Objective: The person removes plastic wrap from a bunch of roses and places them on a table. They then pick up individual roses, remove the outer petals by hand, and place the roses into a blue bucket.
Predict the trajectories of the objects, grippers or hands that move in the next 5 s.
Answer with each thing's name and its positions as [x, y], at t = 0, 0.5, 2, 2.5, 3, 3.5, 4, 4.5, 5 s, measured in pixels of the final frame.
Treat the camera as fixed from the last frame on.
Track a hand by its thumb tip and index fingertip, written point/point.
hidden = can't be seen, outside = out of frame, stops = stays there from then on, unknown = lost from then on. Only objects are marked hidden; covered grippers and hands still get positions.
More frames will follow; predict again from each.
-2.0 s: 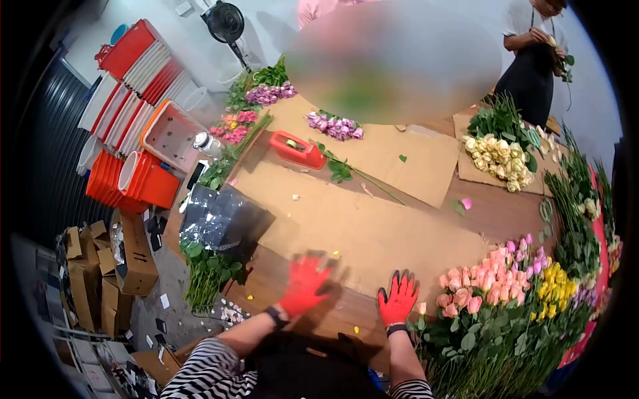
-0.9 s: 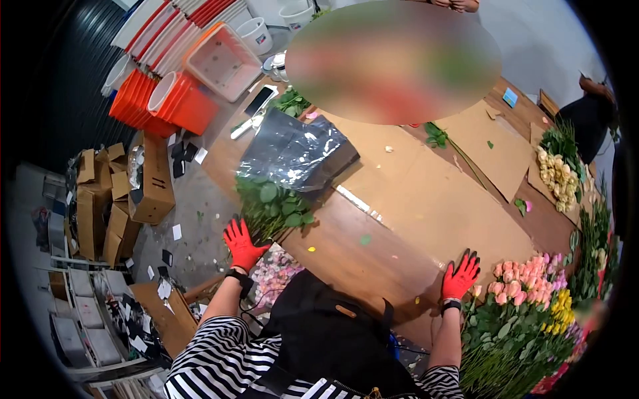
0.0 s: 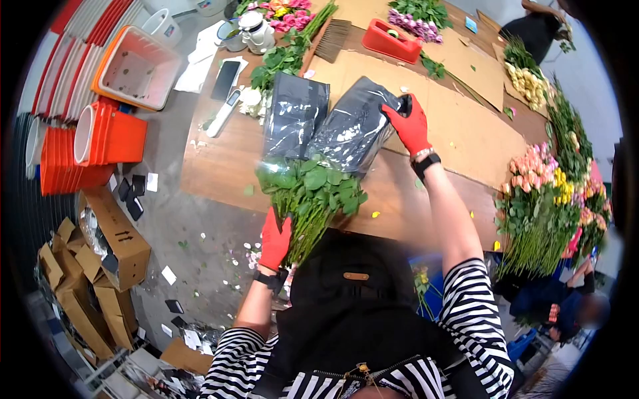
bunch of pale pink roses: [327, 190] [390, 231] [401, 226] [421, 204] [175, 131] [75, 229] [115, 272] [118, 360] [126, 344]
bunch of leafy roses: [283, 180] [283, 180] [283, 180] [283, 180] [283, 180] [283, 180] [291, 207] [292, 234] [286, 231]
black plastic wrap: [357, 125] [440, 214] [435, 191] [492, 135] hidden hidden hidden hidden hidden
black plastic wrap: [296, 115] [296, 115] [296, 115] [296, 115] [296, 115] [296, 115] [304, 156] [310, 189] [303, 190]
left hand: [289, 220]/[275, 205] [334, 244]/[326, 210] [352, 271]/[361, 242] [359, 289]/[370, 262] [279, 330]/[284, 275] [237, 346]/[235, 326] [234, 350]/[224, 321] [239, 391]/[223, 374] [224, 391]/[201, 365]
right hand: [384, 106]/[400, 107] [482, 201]/[481, 211] [388, 253]/[377, 241] [383, 307]/[407, 276] [357, 360]/[389, 348] [286, 313]/[318, 287] [267, 251]/[262, 257] [272, 285]/[244, 271] [259, 270]/[264, 257]

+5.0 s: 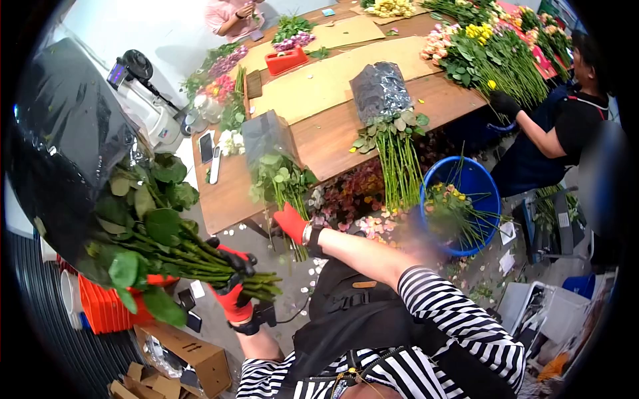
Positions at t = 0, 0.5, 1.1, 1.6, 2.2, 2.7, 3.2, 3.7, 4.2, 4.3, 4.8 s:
bunch of pale pink roses: [145, 224] [237, 226] [465, 273] [492, 307] [503, 311] [506, 355] [493, 386] [508, 374] [508, 388] [507, 384] [516, 387]
bunch of leafy roses: [281, 182] [293, 189] stops
black plastic wrap: [70, 145] [235, 103] [509, 255] [515, 324] [495, 349] [494, 378] [465, 395] [488, 390] outside [488, 398] [493, 394]
black plastic wrap: [268, 138] [280, 145] [300, 157] stops
left hand: [242, 276]/[212, 240] [266, 289]/[240, 269] [391, 303]/[404, 279] [443, 294]/[458, 283] [499, 269]/[510, 274] [519, 332]/[525, 334] [516, 371]/[521, 373] [511, 355]/[519, 347] [523, 366]/[527, 363] [527, 357]/[532, 356] [544, 355]/[543, 361]
right hand: [273, 214]/[277, 210] [321, 212]/[330, 189] [532, 250]/[537, 248] [530, 332]/[528, 332] [511, 344]/[503, 352] [493, 380]/[479, 382] outside outside outside outside outside/[497, 398]

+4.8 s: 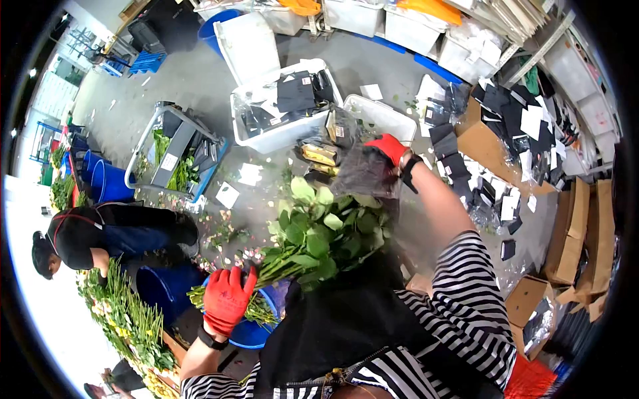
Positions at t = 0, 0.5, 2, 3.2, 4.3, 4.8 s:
bunch of pale pink roses: [319, 234] [331, 235] [257, 240] [243, 395] outside outside
black plastic wrap: [364, 175] [410, 196] [327, 129] hidden hidden hidden
left hand: [244, 284]/[251, 267] [254, 309]/[256, 291] [275, 326]/[257, 317] [302, 398]/[293, 398] outside [258, 398]/[265, 396]
right hand: [367, 147]/[368, 145] [415, 173]/[409, 176] [358, 118]/[355, 113] [283, 201]/[289, 206] [270, 314]/[278, 312] [248, 381]/[244, 370]

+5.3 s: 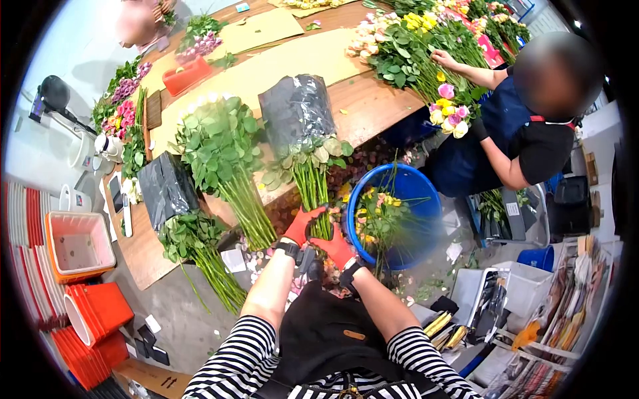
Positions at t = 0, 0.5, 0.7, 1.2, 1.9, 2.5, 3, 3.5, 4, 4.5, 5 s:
bunch of pale pink roses: [308, 162] [326, 186] [329, 189] [318, 195] [376, 298] [391, 319] [377, 313] [391, 322] [381, 327] [382, 326] [387, 325]
black plastic wrap: [297, 112] [320, 131] [323, 135] [326, 140] [428, 268] [439, 280] [420, 277] [442, 276] [433, 288] [428, 294] [430, 285]
left hand: [320, 208]/[323, 202] [335, 233]/[339, 232] [338, 244]/[339, 240] [321, 255]/[316, 242] [316, 333]/[319, 301] [324, 364]/[337, 330] [307, 354]/[323, 337] [306, 363]/[322, 343] [303, 358]/[314, 327] [299, 351]/[315, 328] [309, 346]/[315, 332]
right hand: [311, 242]/[321, 224] [322, 271]/[341, 255] [320, 279]/[342, 261] [365, 281]/[387, 257] [461, 253]/[475, 248] [476, 263]/[476, 258] [459, 273]/[458, 277] [477, 282]/[477, 272] [460, 263]/[454, 247] [457, 258]/[457, 256] [463, 252]/[462, 254]

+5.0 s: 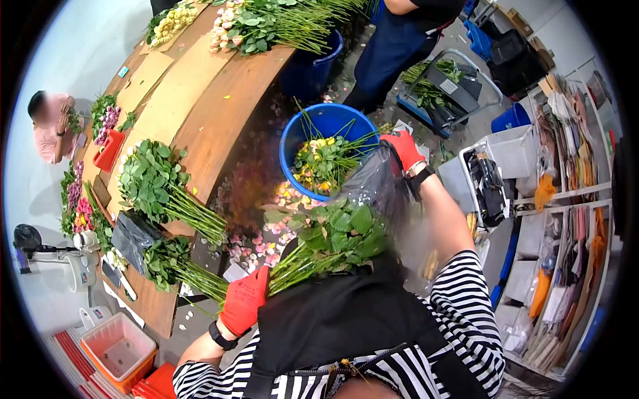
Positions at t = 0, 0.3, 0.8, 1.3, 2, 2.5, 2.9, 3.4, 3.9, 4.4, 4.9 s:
bunch of pale pink roses: [334, 237] [335, 238] [306, 218] [317, 227] [297, 190] [295, 199] [300, 212] [192, 155] [184, 141] [190, 140] [189, 139]
black plastic wrap: [376, 185] [379, 181] [348, 169] [386, 136] [398, 193] [384, 198] [426, 178] [425, 189] [421, 205] [413, 219] [427, 246]
brown cardboard liner: hidden hidden [335, 196] [371, 179] [352, 123] [338, 109] [398, 125] [387, 145] [384, 161] [374, 168] [370, 191]
left hand: [268, 289]/[265, 273] [283, 298]/[272, 269] [271, 303]/[281, 287] [267, 329]/[280, 300] [276, 303]/[277, 273] [280, 299]/[274, 270] [285, 312]/[273, 280] [228, 231]/[212, 219] [209, 177]/[189, 191] [209, 180]/[185, 195] [315, 187]/[326, 179]
right hand: [382, 135]/[387, 139] [375, 144]/[379, 138] [400, 152]/[385, 150] [404, 117]/[404, 111] [399, 143]/[391, 124] [368, 116]/[364, 113] [434, 102]/[431, 96] [432, 140]/[429, 132] [435, 148]/[427, 144] [425, 156]/[420, 152] [423, 178]/[422, 172]

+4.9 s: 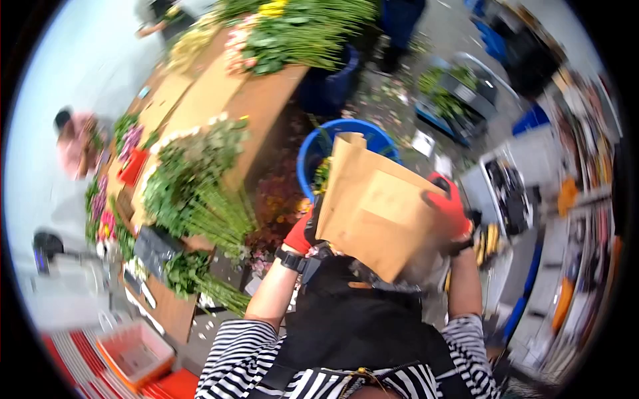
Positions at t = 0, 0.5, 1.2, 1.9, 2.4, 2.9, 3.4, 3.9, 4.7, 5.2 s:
bunch of leafy roses: [190, 274] [190, 274] [190, 274] [190, 274] [190, 274] [189, 272] [177, 279] [225, 267] [393, 244] [390, 238]
black plastic wrap: [431, 264] [498, 286] [526, 388] hidden hidden hidden hidden hidden hidden hidden
black plastic wrap: [157, 249] [157, 249] [157, 249] [157, 249] [157, 249] [158, 251] [148, 252] [236, 190] [433, 211] [432, 221]
brown cardboard liner: [374, 209] [505, 250] hidden hidden hidden hidden hidden hidden hidden hidden
left hand: [322, 206]/[334, 198] [489, 266]/[488, 238] [486, 275]/[491, 265] [396, 225]/[382, 212] [208, 288]/[193, 316] [221, 280]/[205, 298] [210, 296]/[203, 299] [223, 311]/[206, 303] [340, 286]/[340, 261] [357, 292]/[355, 272]
right hand: [426, 195]/[427, 189] [521, 254]/[524, 252] outside [452, 244]/[449, 242] [382, 227]/[383, 228] [364, 237]/[367, 235] [353, 235]/[355, 232] [294, 142]/[285, 128] [457, 186]/[453, 189] [465, 216]/[465, 215]

